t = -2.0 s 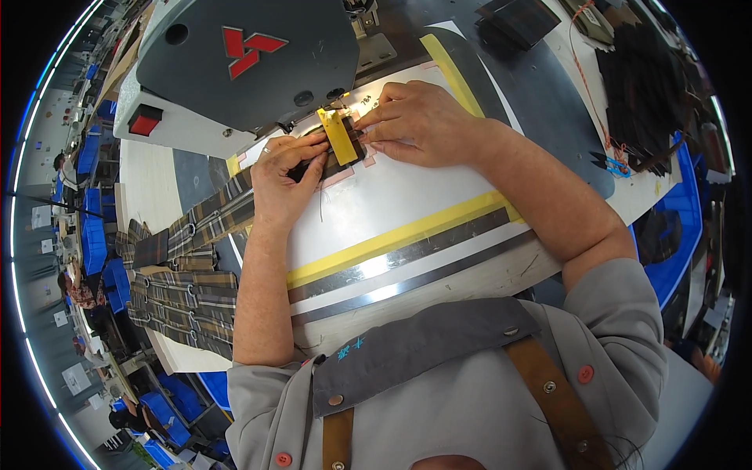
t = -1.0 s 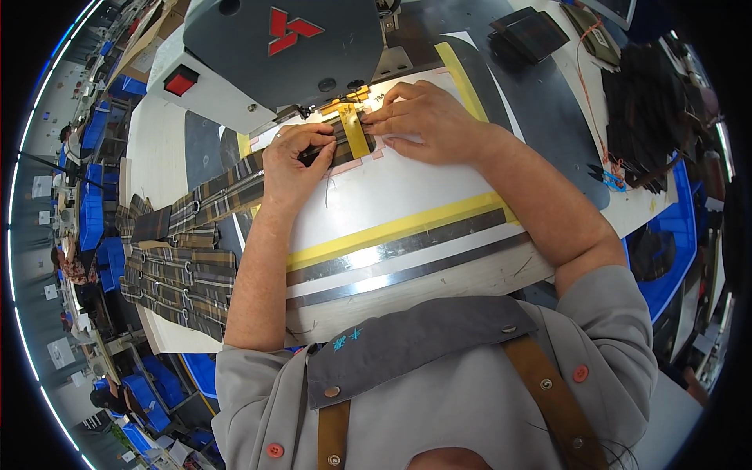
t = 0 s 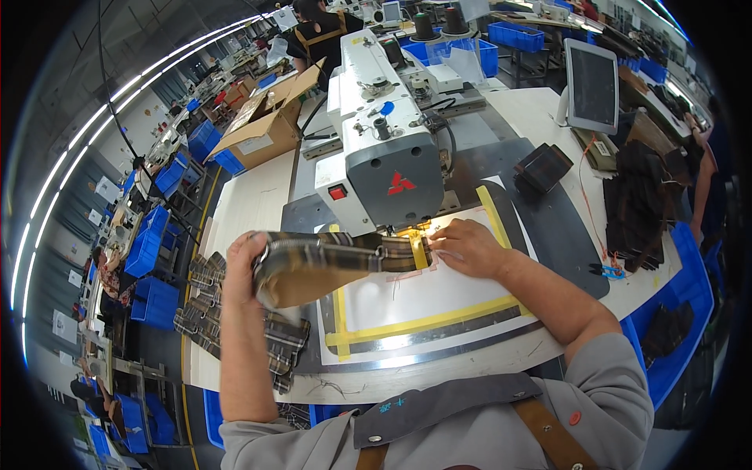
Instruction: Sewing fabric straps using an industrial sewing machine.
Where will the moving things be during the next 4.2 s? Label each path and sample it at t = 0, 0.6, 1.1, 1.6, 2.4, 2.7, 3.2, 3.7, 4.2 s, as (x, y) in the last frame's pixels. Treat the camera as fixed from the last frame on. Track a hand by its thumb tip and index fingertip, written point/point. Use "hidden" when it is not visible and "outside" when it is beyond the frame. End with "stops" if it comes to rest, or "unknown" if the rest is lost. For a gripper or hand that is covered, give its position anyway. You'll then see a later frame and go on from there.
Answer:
plaid zippered fabric strap: (300, 258) (366, 266) (395, 278) (409, 257) (385, 266) (380, 263) (401, 278) (395, 283) (395, 286)
left hand: (262, 232)/(269, 236) (367, 301)/(340, 262) (402, 302)/(387, 258) (391, 291)/(397, 284) (410, 310)/(405, 305) (417, 297)/(410, 298) (401, 265)/(397, 259) (387, 262)/(397, 253) (386, 258)/(397, 246)
right hand: (438, 258)/(436, 251) (393, 276)/(377, 257) (418, 260)/(417, 239) (487, 222)/(487, 203) (458, 264)/(443, 246) (450, 263)/(433, 251) (455, 272)/(442, 260) (439, 282)/(433, 258) (441, 285)/(434, 262)

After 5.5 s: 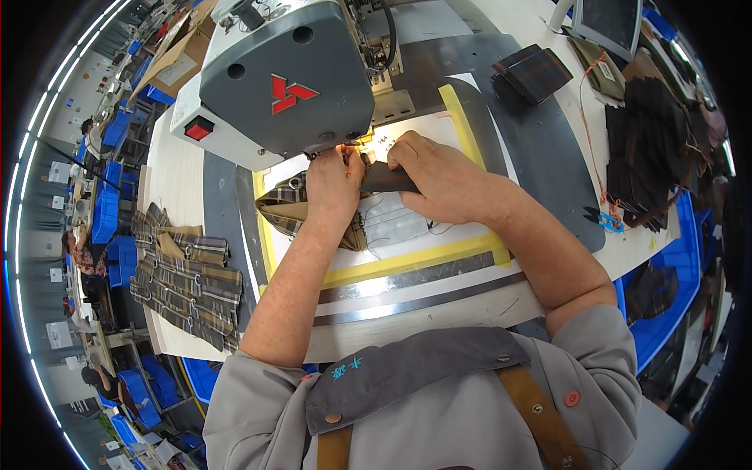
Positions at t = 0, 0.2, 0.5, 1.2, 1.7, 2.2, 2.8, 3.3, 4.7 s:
left hand: (353, 155)/(347, 159) (346, 164)/(336, 166) (371, 154)/(339, 143) (352, 218)/(347, 192) (374, 225)/(387, 213) (366, 198)/(355, 183) (367, 234)/(374, 188) (347, 245)/(374, 204) (349, 240)/(371, 191)
right hand: (407, 191)/(395, 162) (406, 192)/(397, 174) (403, 195)/(397, 179) (396, 201)/(381, 186) (409, 169)/(394, 159) (403, 167)/(384, 171) (399, 168)/(383, 171) (394, 168)/(383, 169) (396, 174)/(384, 170)

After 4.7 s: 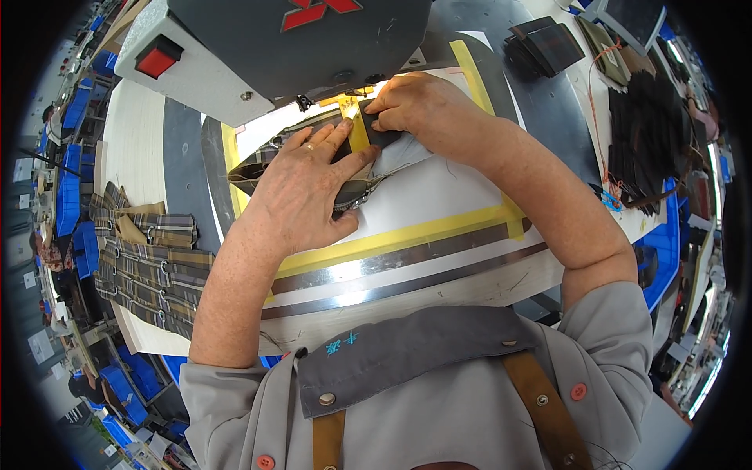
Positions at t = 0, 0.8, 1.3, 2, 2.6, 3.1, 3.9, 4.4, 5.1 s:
plaid zippered fabric strap: (253, 170) (251, 170) (251, 171) (254, 164) (256, 139) (255, 124) (271, 138) (350, 213) (231, 366)
plaid zippered fabric strap: hidden hidden hidden hidden hidden hidden (154, 231) (154, 231) (162, 247)
left hand: (343, 208)/(369, 149) (341, 208)/(365, 143) (342, 209)/(368, 146) (349, 201)/(372, 142) (353, 173)/(367, 119) (335, 162)/(346, 127) (345, 206)/(335, 192) (371, 299)/(363, 271) (192, 282)/(166, 242)
right hand: (398, 132)/(382, 127) (402, 134)/(385, 127) (400, 133)/(384, 126) (400, 124)/(384, 120) (394, 99)/(379, 99) (389, 77)/(374, 77) (388, 109)/(371, 106) (474, 181)/(447, 169) (637, 195)/(640, 177)

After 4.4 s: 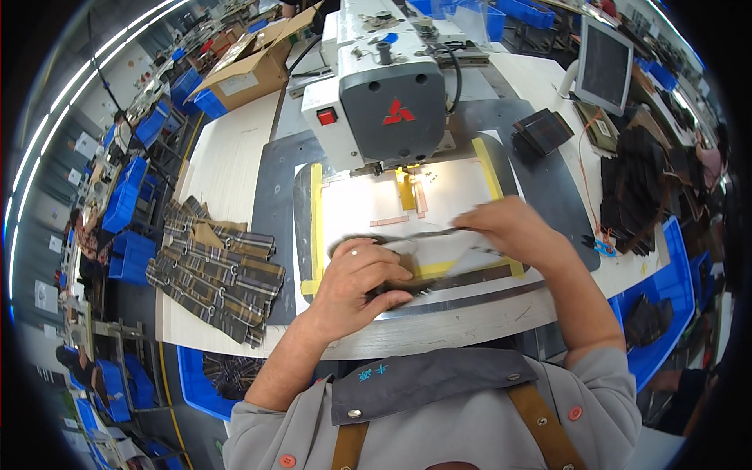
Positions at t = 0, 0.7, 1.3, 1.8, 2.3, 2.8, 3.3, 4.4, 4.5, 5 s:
plaid zippered fabric strap: (394, 256) (256, 375) hidden hidden hidden hidden hidden hidden hidden hidden
plaid zippered fabric strap: (229, 239) (230, 257) (244, 236) (286, 214) (290, 208) (290, 205) (303, 202) (302, 209) stops
left hand: (404, 298)/(401, 272) (246, 294)/(235, 254) (306, 217)/(300, 220) (374, 199)/(365, 200) (375, 197)/(366, 196) (375, 195)/(365, 193) (391, 218)/(391, 199) (383, 208)/(386, 200) (383, 207)/(386, 200) (411, 181)/(396, 181)
right hand: (481, 231)/(463, 222) (627, 237)/(629, 222) (413, 247)/(401, 239) (420, 218)/(413, 202) (428, 208)/(421, 192) (421, 221)/(417, 206) (422, 216)/(418, 206) (430, 211)/(424, 204) (429, 210)/(425, 205) (428, 192)/(440, 194)

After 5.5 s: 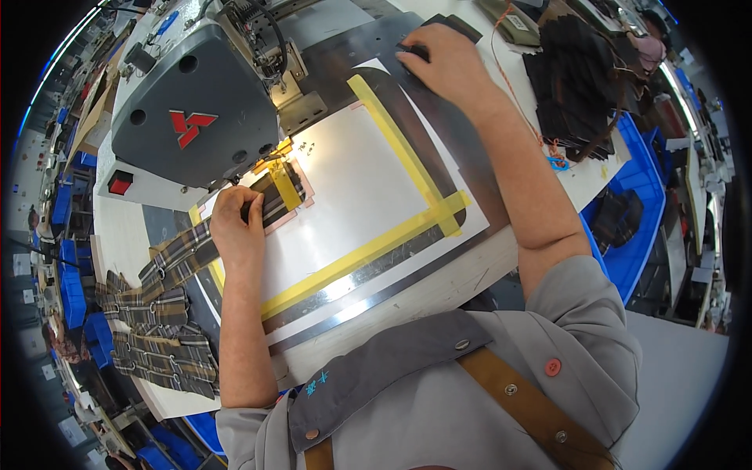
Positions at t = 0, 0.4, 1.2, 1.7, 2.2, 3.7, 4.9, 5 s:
dark rectangular fabric piece: (444, 33) (440, 41) (322, 143) (326, 141) (327, 151) (316, 155) (313, 161) (313, 161)
left hand: (256, 196)/(251, 199) (244, 211)/(239, 207) (284, 205)/(280, 176) (285, 209)/(279, 182) (287, 211)/(282, 181) (312, 222)/(303, 189) stops
right hand: (401, 59)/(409, 46) (444, 55)/(450, 50) (347, 176)/(318, 167) (324, 162)/(300, 158) (320, 174)/(299, 164) (322, 169)/(298, 170) (330, 163)/(307, 165) (329, 162)/(306, 165)

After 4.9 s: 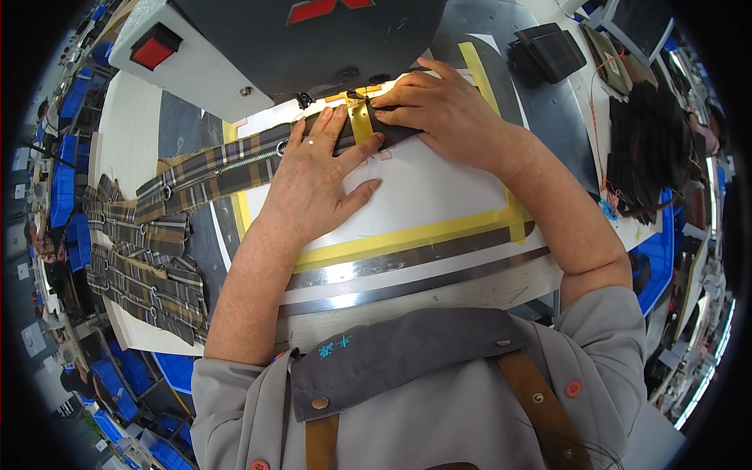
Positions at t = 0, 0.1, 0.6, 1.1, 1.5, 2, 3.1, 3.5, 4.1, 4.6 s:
plaid zippered fabric strap: (214, 170) (213, 173) (209, 169) (203, 149) (198, 141) (192, 151) (179, 214) (205, 205) (205, 178) (209, 169)
dark rectangular fabric piece: (405, 115) (406, 114) (402, 108) (388, 94) (389, 85) (419, 86) (70, 200) (125, 206) (131, 191) (137, 179)
left hand: (372, 179)/(373, 138) (372, 178)/(374, 137) (372, 168)/(371, 128) (370, 158)/(366, 117) (325, 122)/(305, 101) (287, 146)/(247, 110) (84, 229)/(89, 209) (322, 201)/(306, 175) (316, 125)/(298, 137) (316, 120)/(297, 126)
right hand: (411, 123)/(385, 115) (411, 121)/(385, 115) (405, 108)/(382, 109) (399, 85)/(377, 85) (400, 83)/(381, 81) (412, 108)/(382, 89) (338, 305)/(306, 252) (353, 217)/(360, 223) (383, 172)/(375, 147) (384, 167)/(378, 142)

